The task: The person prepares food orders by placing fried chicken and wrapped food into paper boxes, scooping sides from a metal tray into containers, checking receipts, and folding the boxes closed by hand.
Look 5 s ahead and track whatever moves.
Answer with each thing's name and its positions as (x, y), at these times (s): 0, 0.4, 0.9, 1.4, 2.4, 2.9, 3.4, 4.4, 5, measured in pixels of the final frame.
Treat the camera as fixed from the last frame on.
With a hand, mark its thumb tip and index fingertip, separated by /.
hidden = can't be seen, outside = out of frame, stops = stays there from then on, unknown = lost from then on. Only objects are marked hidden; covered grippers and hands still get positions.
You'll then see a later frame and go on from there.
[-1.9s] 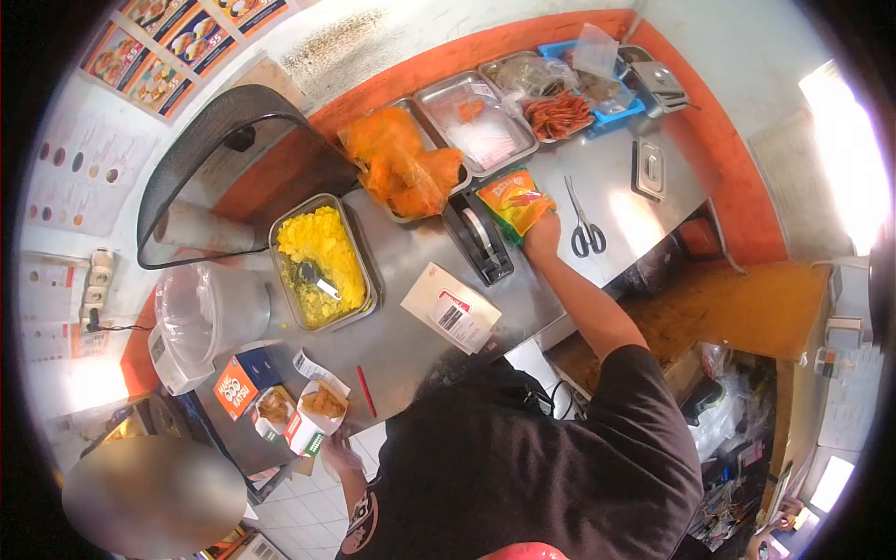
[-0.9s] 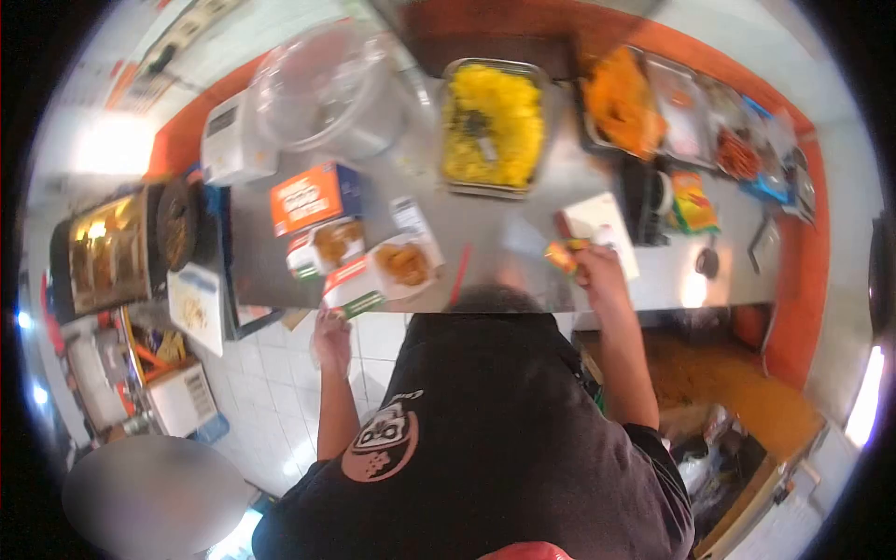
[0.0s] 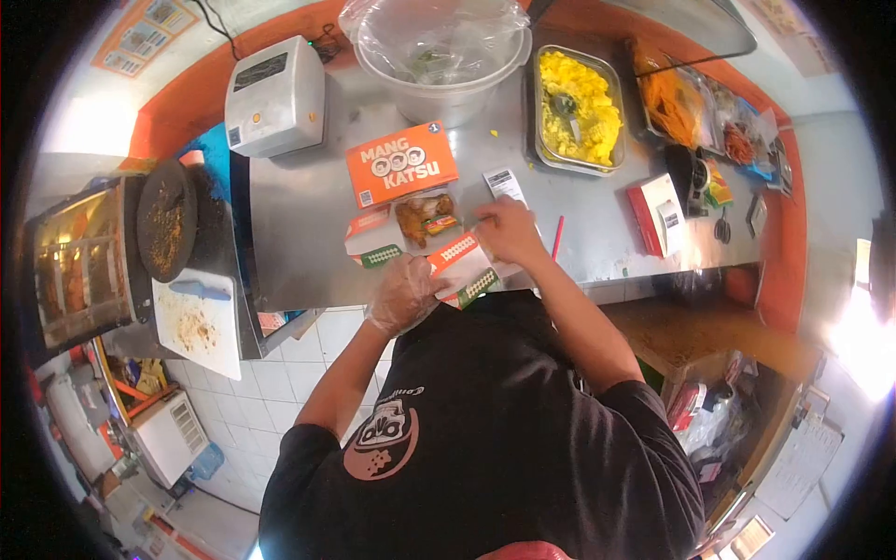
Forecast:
white paper chicken box with green and orange sides: (468, 263) (495, 257) (523, 258) (530, 253) (560, 243) (570, 235) (569, 233) (587, 232) (670, 260)
left hand: (431, 290)/(443, 282) (469, 297)/(482, 285) (508, 285)/(507, 263) (523, 260)/(511, 248) (550, 211)/(543, 198) (574, 201)/(580, 210) (571, 195)/(571, 200) (608, 179)/(606, 189) (694, 231)/(677, 233)
right hand: (479, 226)/(481, 215) (520, 250)/(508, 233) (550, 297)/(558, 277) (550, 251)/(549, 232) (574, 210)/(569, 207) (804, 351)/(817, 314) (834, 212)/(832, 192) (696, 218)/(695, 220) (716, 256)/(710, 250)

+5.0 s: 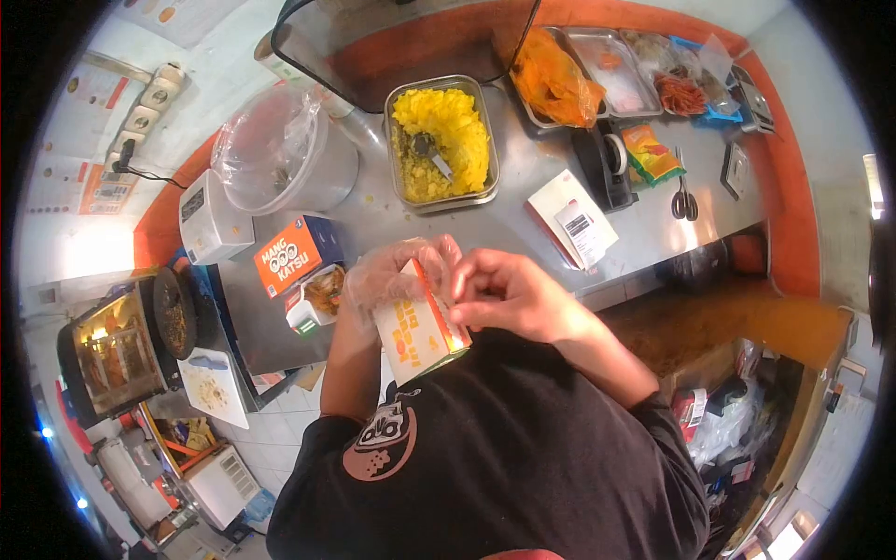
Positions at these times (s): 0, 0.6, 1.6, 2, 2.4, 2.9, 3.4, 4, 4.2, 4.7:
white paper chicken box with green and orange sides: (420, 322) (403, 334) (496, 254) stops
white paper chicken box with green and orange sides: (316, 298) (316, 298) (316, 298) (316, 298) (317, 299) (308, 318) (330, 332) (345, 318) (353, 317) (348, 343)
left hand: (423, 288)/(431, 287) (386, 314)/(398, 295) (285, 332)/(284, 333) (292, 325)/(290, 317) (267, 334)/(262, 321) (281, 353)/(281, 337) (311, 359)/(312, 340) (323, 317)/(323, 302) (332, 309)/(332, 294) (321, 312)/(335, 310)
right hand: (451, 314)/(459, 302) (446, 329)/(452, 318) (514, 253)/(524, 231) (352, 310)/(340, 301) (305, 338)/(299, 331) (312, 355)/(303, 353) (348, 353)/(354, 336) (346, 318)/(350, 301) (349, 310)/(351, 288) (342, 309)/(344, 309)

